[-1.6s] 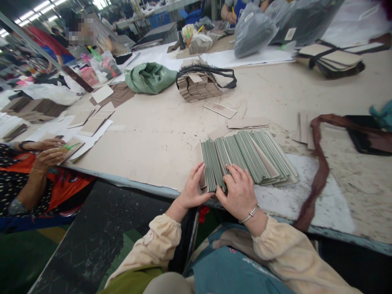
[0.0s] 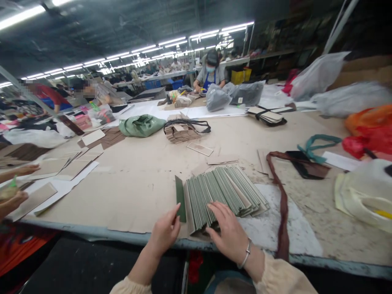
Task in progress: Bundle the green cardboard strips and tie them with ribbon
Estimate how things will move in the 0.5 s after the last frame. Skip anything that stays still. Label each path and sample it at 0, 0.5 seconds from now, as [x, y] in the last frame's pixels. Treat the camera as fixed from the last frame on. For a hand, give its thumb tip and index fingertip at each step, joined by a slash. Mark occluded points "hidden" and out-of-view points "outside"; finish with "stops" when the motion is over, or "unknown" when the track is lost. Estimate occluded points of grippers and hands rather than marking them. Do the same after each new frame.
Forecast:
single green strip with beige back: [180, 198] [163, 161]
left hand: [179, 219]/[181, 205] [151, 169]/[153, 163]
right hand: [212, 227]/[208, 206] [264, 219]/[263, 206]

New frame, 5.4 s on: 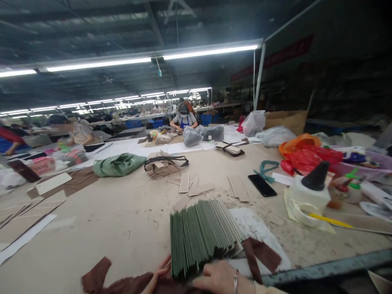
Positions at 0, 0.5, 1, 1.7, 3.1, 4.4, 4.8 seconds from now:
stack of green cardboard strips: [202, 234] [202, 234] [202, 234] [199, 234] [202, 231] [204, 248] [213, 267]
brown fabric ribbon: [181, 287] [205, 276] [211, 277] [222, 272] [269, 250] stops
left hand: [169, 279]/[170, 265] [160, 259]/[158, 278] unknown
right hand: outside/[195, 286] [252, 270]/[244, 265] [277, 248]/[262, 235] [284, 248]/[268, 222] [213, 227]/[218, 221] [227, 259]/[223, 245] [236, 280]/[234, 264]

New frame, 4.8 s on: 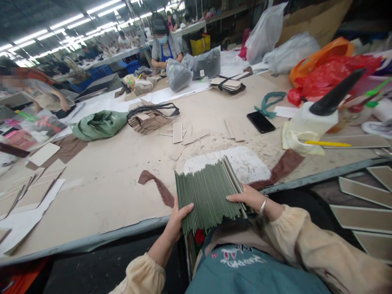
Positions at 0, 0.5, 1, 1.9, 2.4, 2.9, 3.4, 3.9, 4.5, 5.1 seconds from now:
stack of green cardboard strips: [207, 194] [208, 178] [207, 169] [209, 179] [216, 179] [207, 179] [206, 181] [209, 184] [210, 182] [211, 181]
brown fabric ribbon: [263, 185] [263, 185] [263, 185] [263, 185] [258, 169] [218, 137] [212, 146] [208, 151] [206, 151] [201, 141]
left hand: [191, 205]/[186, 192] [193, 185]/[189, 175] [193, 178]/[189, 168] [182, 182]/[186, 185] [188, 182]/[189, 185] [190, 181]/[184, 190] [188, 182]/[186, 169] [201, 168]/[199, 168] [197, 158]/[194, 163] [196, 158]/[194, 163]
right hand: [227, 199]/[226, 189] [226, 178]/[225, 173] [227, 171]/[224, 166] [235, 175]/[239, 179] [265, 171]/[258, 164] [219, 158]/[215, 159] [217, 166]/[206, 166] [206, 171]/[201, 173] [236, 194]/[235, 174] [228, 161]/[223, 148]

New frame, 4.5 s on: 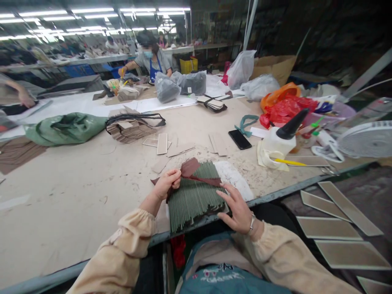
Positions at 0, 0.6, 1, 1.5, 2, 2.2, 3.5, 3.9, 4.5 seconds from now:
stack of green cardboard strips: [195, 198] [196, 197] [197, 195] [193, 197] [196, 197] [197, 197] [190, 198] [190, 198] [223, 171]
brown fabric ribbon: [195, 175] [193, 172] [192, 171] [188, 174] [215, 186] [217, 186] [218, 173] [243, 181] [252, 175]
left hand: [182, 173]/[179, 177] [181, 172]/[179, 177] [181, 171]/[179, 176] [186, 177]/[185, 181] [193, 186]/[196, 180] [182, 175]/[187, 170] [165, 190]/[166, 183] [154, 191]/[152, 186] [254, 202]/[248, 200]
right hand: [220, 211]/[219, 189] [213, 177]/[208, 163] [202, 159]/[201, 161] [186, 176]/[185, 169] [174, 201]/[172, 196] [175, 200]/[177, 199] [213, 143]/[208, 146] unknown

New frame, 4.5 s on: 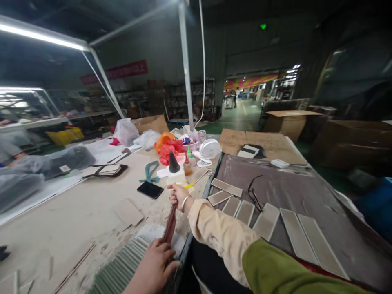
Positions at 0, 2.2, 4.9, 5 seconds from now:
stack of green cardboard strips: [122, 268] outside outside outside
brown fabric ribbon: [170, 225] outside outside outside
left hand: [178, 259]/[176, 260] outside/[92, 291] outside outside
right hand: [174, 183]/[169, 187] outside outside outside

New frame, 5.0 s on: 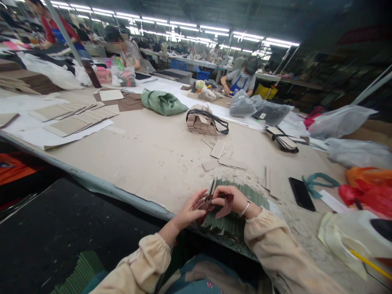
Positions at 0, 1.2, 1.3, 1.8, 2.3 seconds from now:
brown fabric ribbon: [214, 203] [220, 203] stops
left hand: [207, 212]/[209, 192] [213, 179]/[215, 173] [216, 176]/[218, 172] [210, 183]/[210, 176] [205, 234]/[204, 219]
right hand: [212, 201]/[215, 199] [225, 198]/[218, 196] [226, 199]/[218, 196] stops

